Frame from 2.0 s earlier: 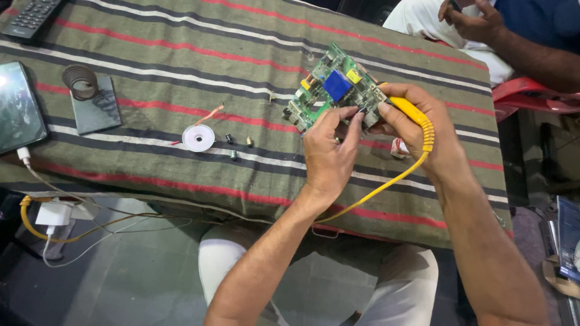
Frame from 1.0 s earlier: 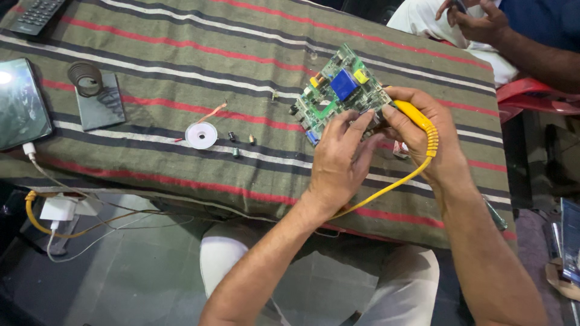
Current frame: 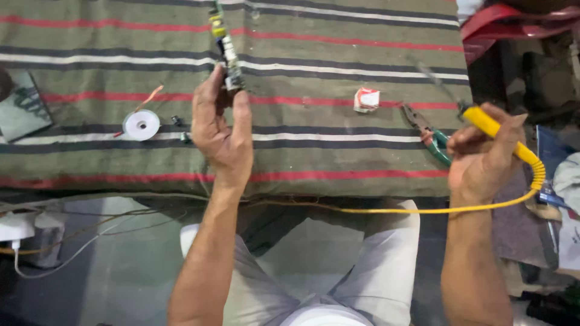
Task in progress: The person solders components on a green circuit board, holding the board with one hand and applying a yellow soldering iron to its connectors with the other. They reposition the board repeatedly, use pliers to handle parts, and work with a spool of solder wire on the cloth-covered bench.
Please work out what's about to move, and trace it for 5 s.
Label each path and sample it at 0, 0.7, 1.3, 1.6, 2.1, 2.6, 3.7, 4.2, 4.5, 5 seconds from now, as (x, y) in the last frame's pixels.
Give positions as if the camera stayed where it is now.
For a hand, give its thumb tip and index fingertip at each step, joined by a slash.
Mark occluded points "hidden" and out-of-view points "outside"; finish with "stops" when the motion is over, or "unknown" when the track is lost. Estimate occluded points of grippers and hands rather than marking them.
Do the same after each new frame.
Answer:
green circuit board: (225, 47) (227, 64) (229, 63) (228, 63) (227, 63) (227, 63) (214, 62) (211, 52) (214, 51) (215, 49)
yellow soldering iron: (480, 120) (476, 141) (476, 140) (478, 141) (475, 141) (475, 139) (472, 139) (317, 125) (300, 113) (295, 112)
left hand: (242, 95)/(220, 68) (230, 106)/(211, 79) (231, 105)/(213, 79) (229, 105)/(211, 79) (228, 107)/(210, 80) (228, 105)/(209, 78) (218, 102)/(201, 80) (189, 87)/(181, 69) (189, 88)/(182, 67) (195, 88)/(188, 66)
right hand: (524, 123)/(485, 115) (503, 133)/(477, 133) (502, 132)/(476, 133) (503, 132)/(476, 134) (502, 135)/(477, 136) (501, 133)/(477, 134) (498, 140)/(473, 143) (334, 128)/(318, 113) (314, 116)/(302, 101) (309, 117)/(298, 101)

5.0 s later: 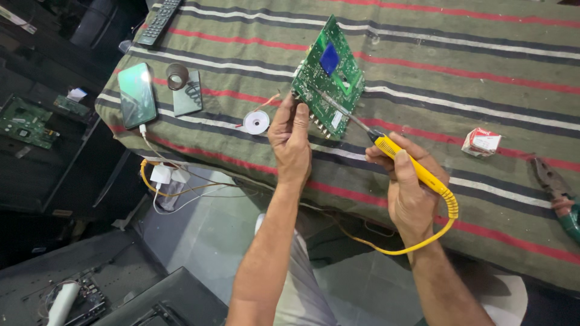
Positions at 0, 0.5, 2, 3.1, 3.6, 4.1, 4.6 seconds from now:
green circuit board: (328, 77) (342, 77) (399, 70) (404, 33) (405, 33) (400, 34) (397, 31)
yellow soldering iron: (389, 148) (415, 153) (555, 119) (480, 52) (478, 50) stops
left hand: (302, 108)/(301, 89) (328, 108)/(321, 82) (424, 91)/(425, 86) (429, 55)/(424, 61) (429, 51)/(433, 59) (424, 50)/(424, 60) (414, 53)/(410, 51)
right hand: (402, 156)/(395, 138) (432, 165)/(421, 149) outside/(549, 113) (464, 44)/(466, 33) (465, 44)/(469, 32) (463, 44)/(468, 32) (459, 47)/(465, 35)

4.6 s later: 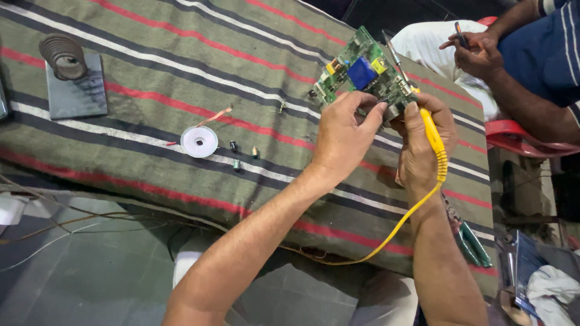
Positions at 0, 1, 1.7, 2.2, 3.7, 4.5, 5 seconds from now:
green circuit board: (363, 79) (367, 79) (344, 99) (340, 97) (326, 100) (337, 103) (338, 106)
yellow soldering iron: (423, 112) (424, 113) (447, 125) (416, 167) (444, 187) (495, 252) (491, 251)
left hand: (383, 106)/(376, 101) (392, 106)/(376, 108) (332, 105)/(332, 105) (323, 100)/(321, 99) (306, 100)/(305, 97) (313, 109)/(315, 101) (315, 112)/(319, 99)
right hand: (413, 106)/(416, 97) (415, 113)/(419, 103) (455, 139)/(445, 119) (427, 172)/(420, 159) (457, 195)/(449, 185) (507, 254)/(497, 249) (502, 255)/(493, 251)

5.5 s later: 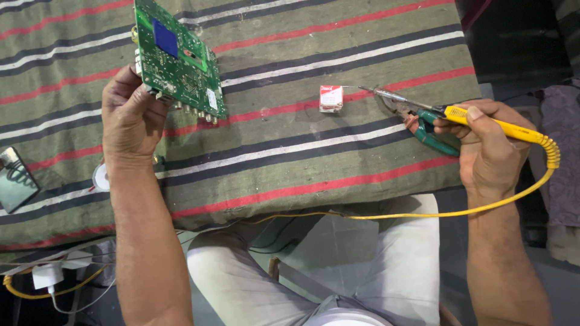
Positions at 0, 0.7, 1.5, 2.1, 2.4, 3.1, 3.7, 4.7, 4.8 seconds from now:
green circuit board: (179, 59) (173, 53) (172, 50) (173, 50) (171, 50) (197, 39) (176, 27) (169, 40) (169, 41)
yellow soldering iron: (459, 115) (368, 97) (276, 95) (272, 97) (273, 97) (344, 53) (352, 17) (363, 10) (365, 10)
left hand: (152, 81)/(156, 65) (152, 68)/(151, 64) (148, 72)/(149, 63) (149, 72)/(149, 66) (150, 70)/(149, 67) (204, 57)/(203, 60) (200, 41)/(201, 46) (195, 59)/(191, 59) (198, 61)/(192, 62)
right hand: (475, 114)/(461, 116) (387, 92)/(375, 92) (291, 92)/(279, 86) (286, 96)/(275, 88) (288, 95)/(275, 88) (360, 45)/(345, 51) (368, 1)/(357, 12) outside/(358, 6) outside/(360, 6)

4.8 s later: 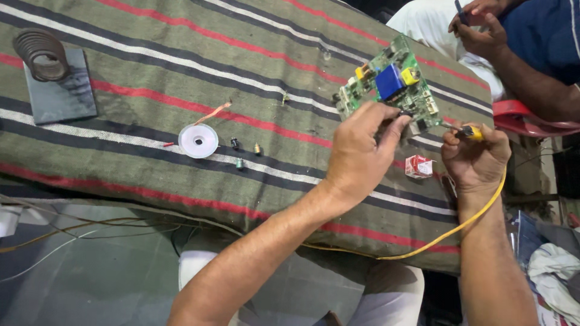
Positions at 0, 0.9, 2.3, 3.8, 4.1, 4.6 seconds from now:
green circuit board: (388, 89) (408, 103) (408, 104) (338, 103) (342, 103) (361, 103)
yellow soldering iron: (472, 133) (486, 121) (474, 155) (410, 179) (409, 179) (426, 187)
left hand: (407, 119)/(397, 116) (434, 136)/(423, 128) (436, 131)/(431, 130) (304, 115)/(311, 85) (308, 114)/(315, 86) (337, 113)/(342, 86)
right hand: (488, 132)/(471, 128) (515, 126)/(499, 115) (461, 137)/(457, 136) (421, 192)/(421, 180) (419, 192)/(420, 180) (436, 197)/(440, 185)

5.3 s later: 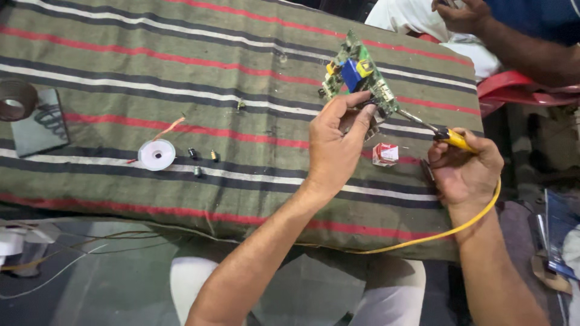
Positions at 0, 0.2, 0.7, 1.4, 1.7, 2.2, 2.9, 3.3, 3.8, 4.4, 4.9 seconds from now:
green circuit board: (357, 84) (356, 79) (350, 80) (352, 79) (352, 79) (349, 80) (352, 82) (357, 86) (355, 87) (356, 95) (353, 99)
yellow soldering iron: (454, 139) (459, 136) (464, 133) (466, 132) (466, 132) (465, 132) (462, 133) (461, 133) (460, 134) (456, 134) (464, 128)
left hand: (370, 109)/(370, 95) (373, 110)/(373, 95) (376, 109)/(373, 98) (384, 102)/(372, 102) (383, 102)/(369, 103) (381, 100)/(366, 102) (383, 103)/(369, 106) (379, 107)/(370, 107) (377, 109)/(369, 110) (397, 129)/(378, 111) (390, 132)/(367, 114)
right hand: (474, 139)/(461, 135) (478, 134)/(464, 132) (483, 131)/(469, 127) (485, 132)/(470, 128) (485, 131)/(469, 128) (483, 132)/(468, 129) (483, 134)/(468, 131) (481, 134)/(468, 129) (481, 134)/(467, 130) (477, 134)/(464, 128) (488, 130)/(474, 124)

